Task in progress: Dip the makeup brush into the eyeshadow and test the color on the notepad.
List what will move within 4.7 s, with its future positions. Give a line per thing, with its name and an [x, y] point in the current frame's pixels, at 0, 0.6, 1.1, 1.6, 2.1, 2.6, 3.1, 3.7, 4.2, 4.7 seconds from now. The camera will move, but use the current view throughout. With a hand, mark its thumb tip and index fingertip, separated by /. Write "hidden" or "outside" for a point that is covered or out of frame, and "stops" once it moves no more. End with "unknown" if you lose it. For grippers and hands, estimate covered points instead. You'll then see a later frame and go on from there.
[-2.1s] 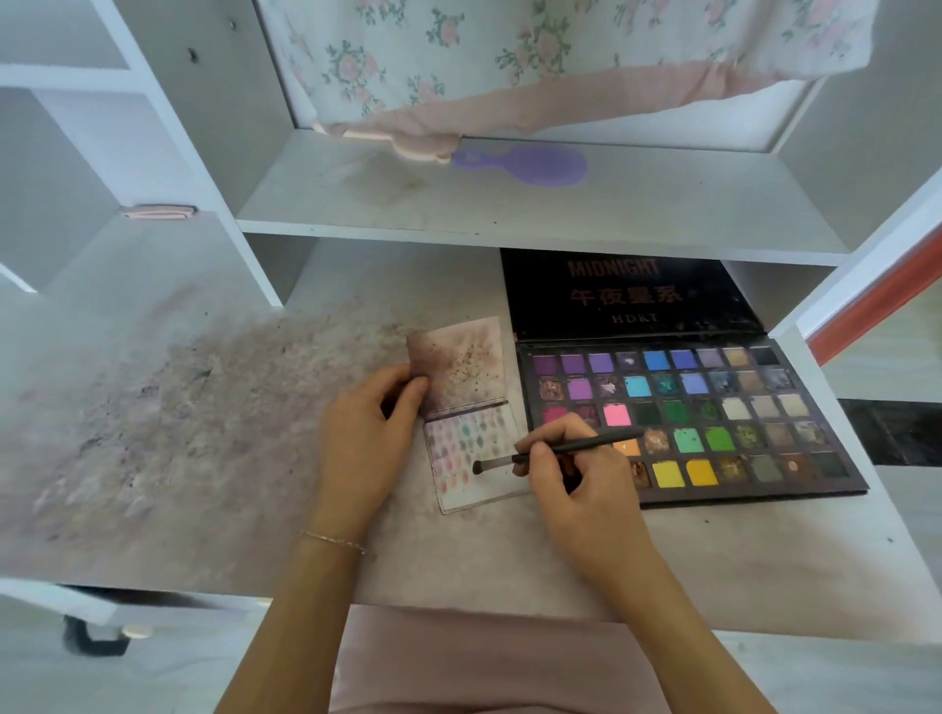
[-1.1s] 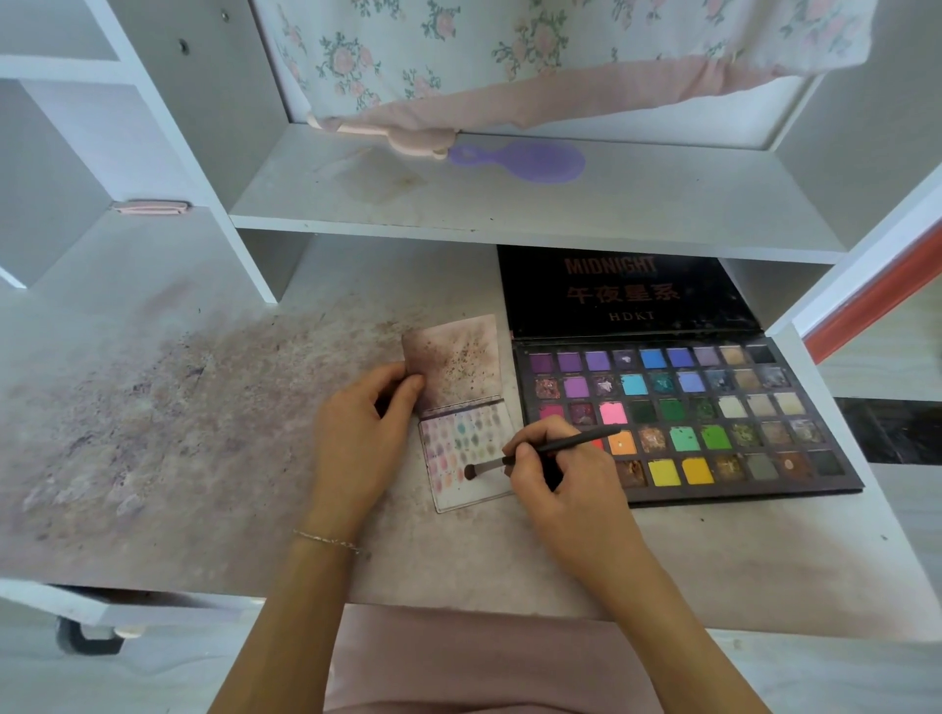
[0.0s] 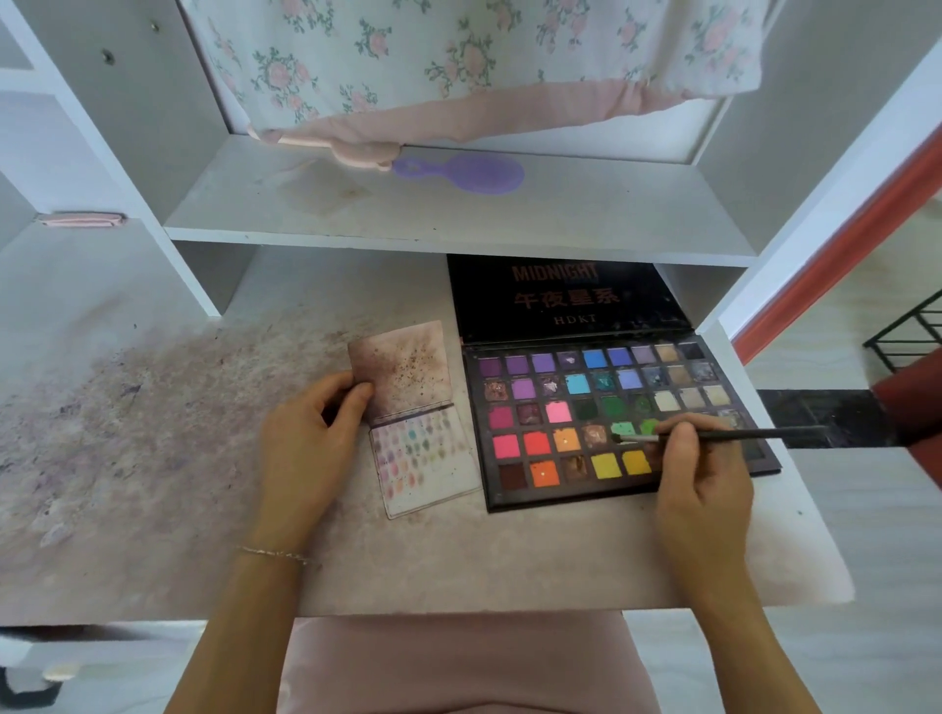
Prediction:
black makeup brush: [714, 434] [714, 436] [674, 443] [502, 458] [494, 459] [495, 459] [536, 452] [779, 439] [745, 432] [745, 426]
right hand: [679, 423]/[657, 432] [675, 427]/[663, 454] [605, 432]/[612, 441] [456, 453]/[458, 464] [451, 456]/[452, 465] [453, 457]/[453, 469] [492, 440]/[481, 443] [720, 433]/[699, 430] [697, 434]/[685, 443] [693, 426]/[676, 434]

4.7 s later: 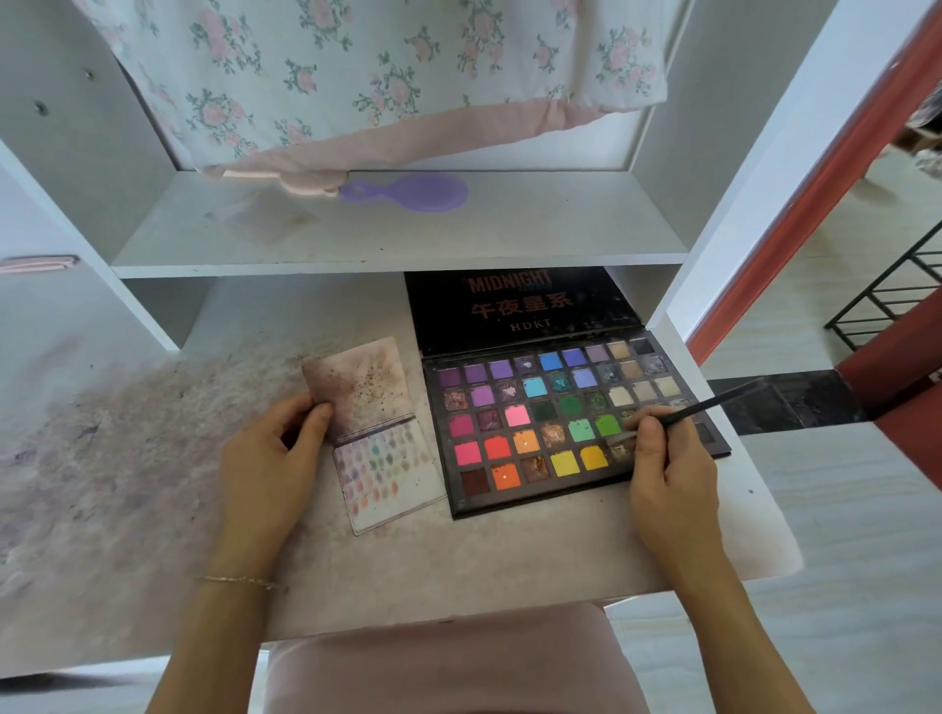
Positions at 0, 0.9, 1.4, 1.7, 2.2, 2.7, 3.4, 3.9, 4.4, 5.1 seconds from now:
black makeup brush: [684, 412] [451, 453] [450, 458] [449, 459] [526, 449] [667, 460] [712, 474] [721, 479] [527, 464] [469, 470]
right hand: [640, 417]/[623, 426] [413, 467]/[402, 465] [414, 468]/[402, 468] [414, 470]/[402, 471] [483, 443]/[463, 434] [620, 435]/[611, 426] [678, 455]/[666, 451] [676, 452]/[666, 447] [481, 464]/[480, 466] [433, 471]/[427, 475]

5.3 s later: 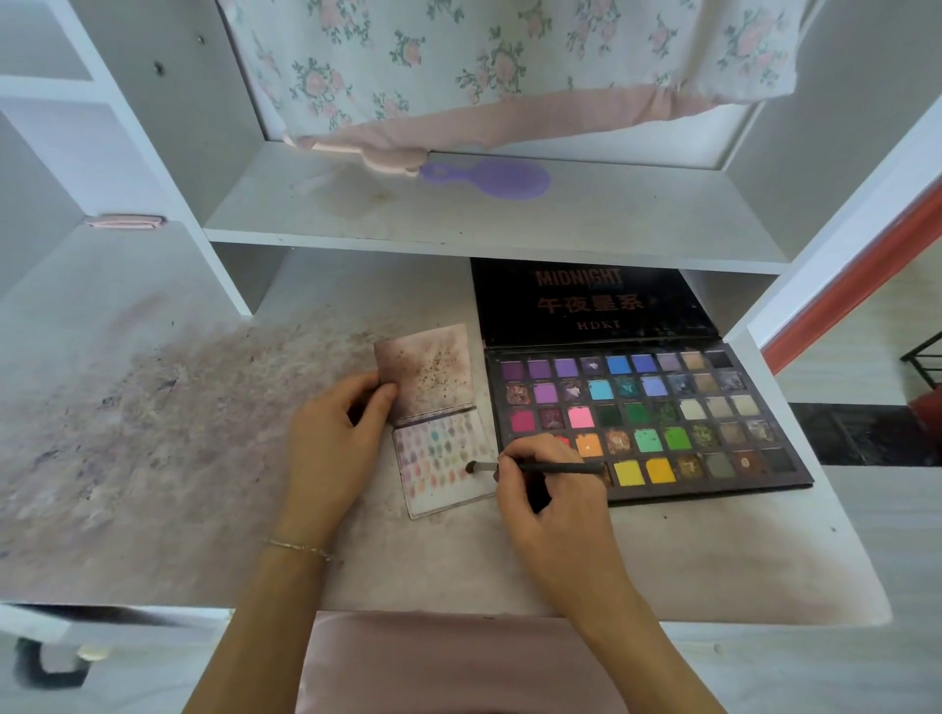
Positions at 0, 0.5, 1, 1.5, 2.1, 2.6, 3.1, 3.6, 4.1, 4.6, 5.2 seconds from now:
black makeup brush: [536, 467] [535, 468] [585, 477] [777, 490] [833, 489] [833, 489] [669, 466] [540, 445] [528, 445] [598, 449] [865, 481]
right hand: [498, 462]/[491, 462] [497, 464]/[488, 462] [547, 459]/[527, 450] [725, 448]/[716, 445] [785, 460]/[776, 459] [785, 460]/[774, 463] [617, 443]/[601, 451] [492, 441]/[483, 442] [486, 447]/[481, 447] [544, 446]/[532, 454] [814, 455]/[787, 450]

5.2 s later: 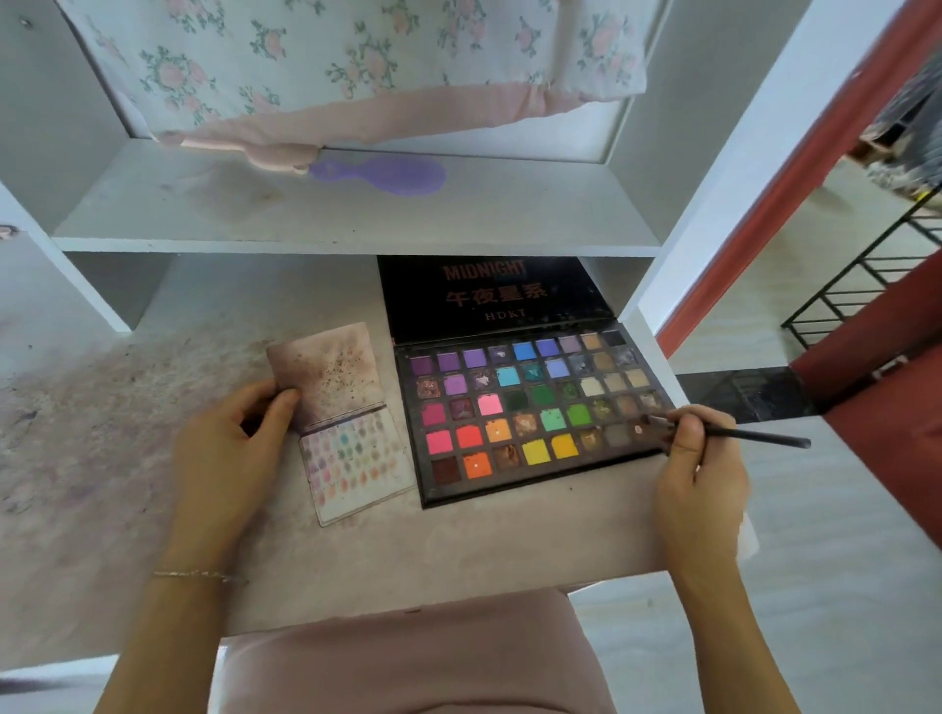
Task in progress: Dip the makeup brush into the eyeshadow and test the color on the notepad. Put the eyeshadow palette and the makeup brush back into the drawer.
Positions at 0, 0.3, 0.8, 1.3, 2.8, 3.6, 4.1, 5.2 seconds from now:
black makeup brush: [727, 433] [746, 424] [728, 415] [608, 416] [503, 420] [331, 377] [232, 351] [232, 351]
small swatch notepad: [341, 421] [343, 420] [343, 422] [344, 420] [345, 427] [226, 389] [194, 343] [175, 314]
left hand: [288, 390]/[294, 375] [292, 392]/[298, 383] [288, 391]/[296, 382] [288, 391]/[301, 378] [285, 377]/[298, 425] [200, 396]/[208, 383] [167, 341]/[166, 318] [429, 600]/[410, 600]
right hand: [687, 415]/[668, 414] [714, 412]/[694, 411] [694, 408]/[678, 408] [565, 405]/[544, 425] [468, 417]/[441, 444] [293, 370]/[298, 347] [240, 361]/[239, 318] [423, 565]/[398, 529]

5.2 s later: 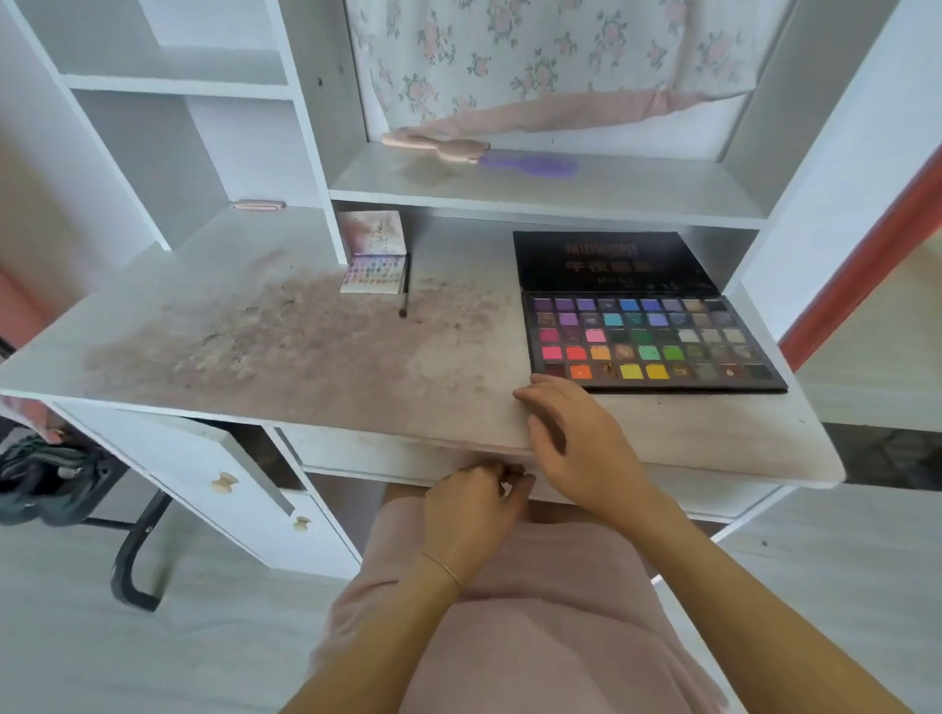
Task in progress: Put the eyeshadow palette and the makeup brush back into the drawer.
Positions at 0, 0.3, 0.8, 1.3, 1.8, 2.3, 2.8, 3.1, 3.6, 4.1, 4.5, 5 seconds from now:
black eyeshadow palette: [633, 309] [633, 309] [633, 309] [633, 309] [598, 313] [541, 344] [536, 363] [528, 379] [527, 350] [531, 382] [541, 356] [541, 361]
wide white drawer: [508, 474] [511, 475] [506, 519] [501, 519] [501, 519] [501, 519] [501, 519] [501, 519] [501, 519] [501, 519] [501, 519] [504, 534]
left hand: [529, 467]/[511, 475] [530, 466]/[505, 490] [521, 523]/[486, 548] [521, 369]/[534, 369] [547, 338]/[526, 313] [482, 302]/[457, 276] [471, 301]/[456, 279] [455, 285]/[429, 265] [372, 230]/[422, 253] [477, 378]/[471, 336] [499, 423]/[482, 427] [521, 514]/[498, 502]
right hand: [532, 420]/[515, 394] [528, 429]/[514, 413] [528, 422]/[511, 403] [653, 351]/[653, 323] [686, 336]/[706, 322] [642, 302]/[646, 285] [647, 285]/[641, 288] [646, 303]/[651, 295] [696, 252]/[648, 265] [511, 419]/[508, 361] [523, 403]/[518, 342] [528, 402]/[521, 349]

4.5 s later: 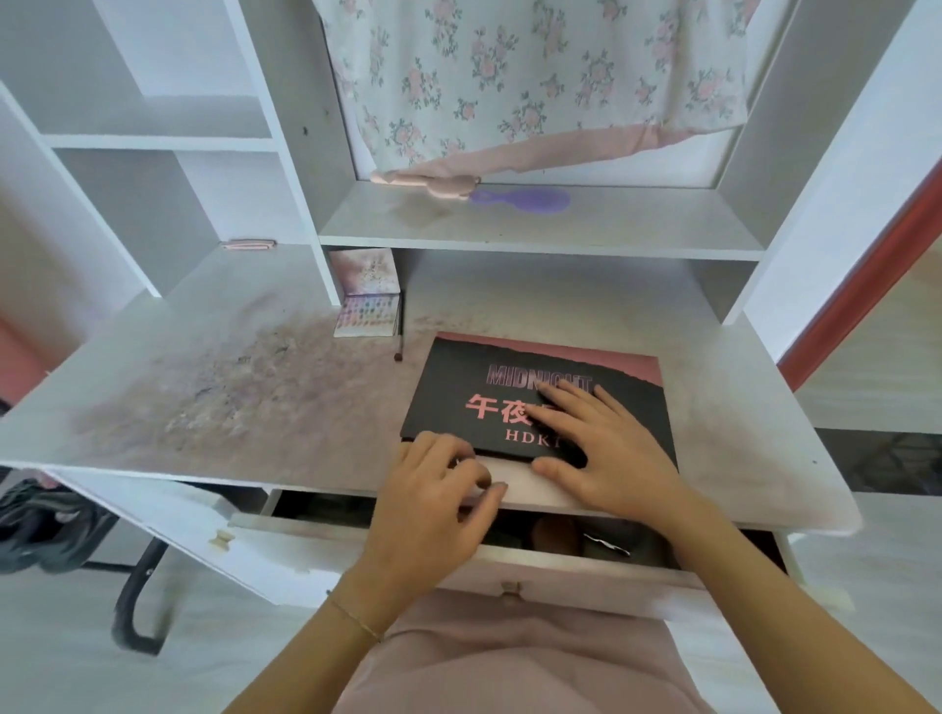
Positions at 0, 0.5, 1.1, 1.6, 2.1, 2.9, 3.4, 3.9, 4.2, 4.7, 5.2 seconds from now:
black eyeshadow palette: [540, 402] [541, 409] [524, 465] [534, 500] [427, 515] [483, 558] [496, 559] hidden hidden hidden hidden
wide white drawer: [511, 579] [510, 595] [501, 689] [501, 689] [501, 689] [501, 689] [497, 692] [513, 561] [508, 555] [520, 525] [517, 531]
left hand: [500, 482]/[482, 485] [527, 582]/[503, 562] [480, 578]/[468, 551] [452, 563]/[453, 500] [378, 521]/[364, 477] [428, 580]/[425, 540] [418, 574]/[411, 546] [432, 457]/[425, 427] [464, 558]/[468, 509] [438, 558]/[466, 511] [465, 571]/[473, 545]
right hand: [524, 454]/[517, 389] [529, 453]/[520, 396] [529, 526]/[509, 473] [509, 478]/[502, 421] [425, 520]/[392, 481] [482, 587]/[469, 565] [504, 630]/[509, 584] [538, 475]/[534, 439] [546, 571]/[511, 533] [606, 566]/[582, 514] [586, 582]/[567, 546]

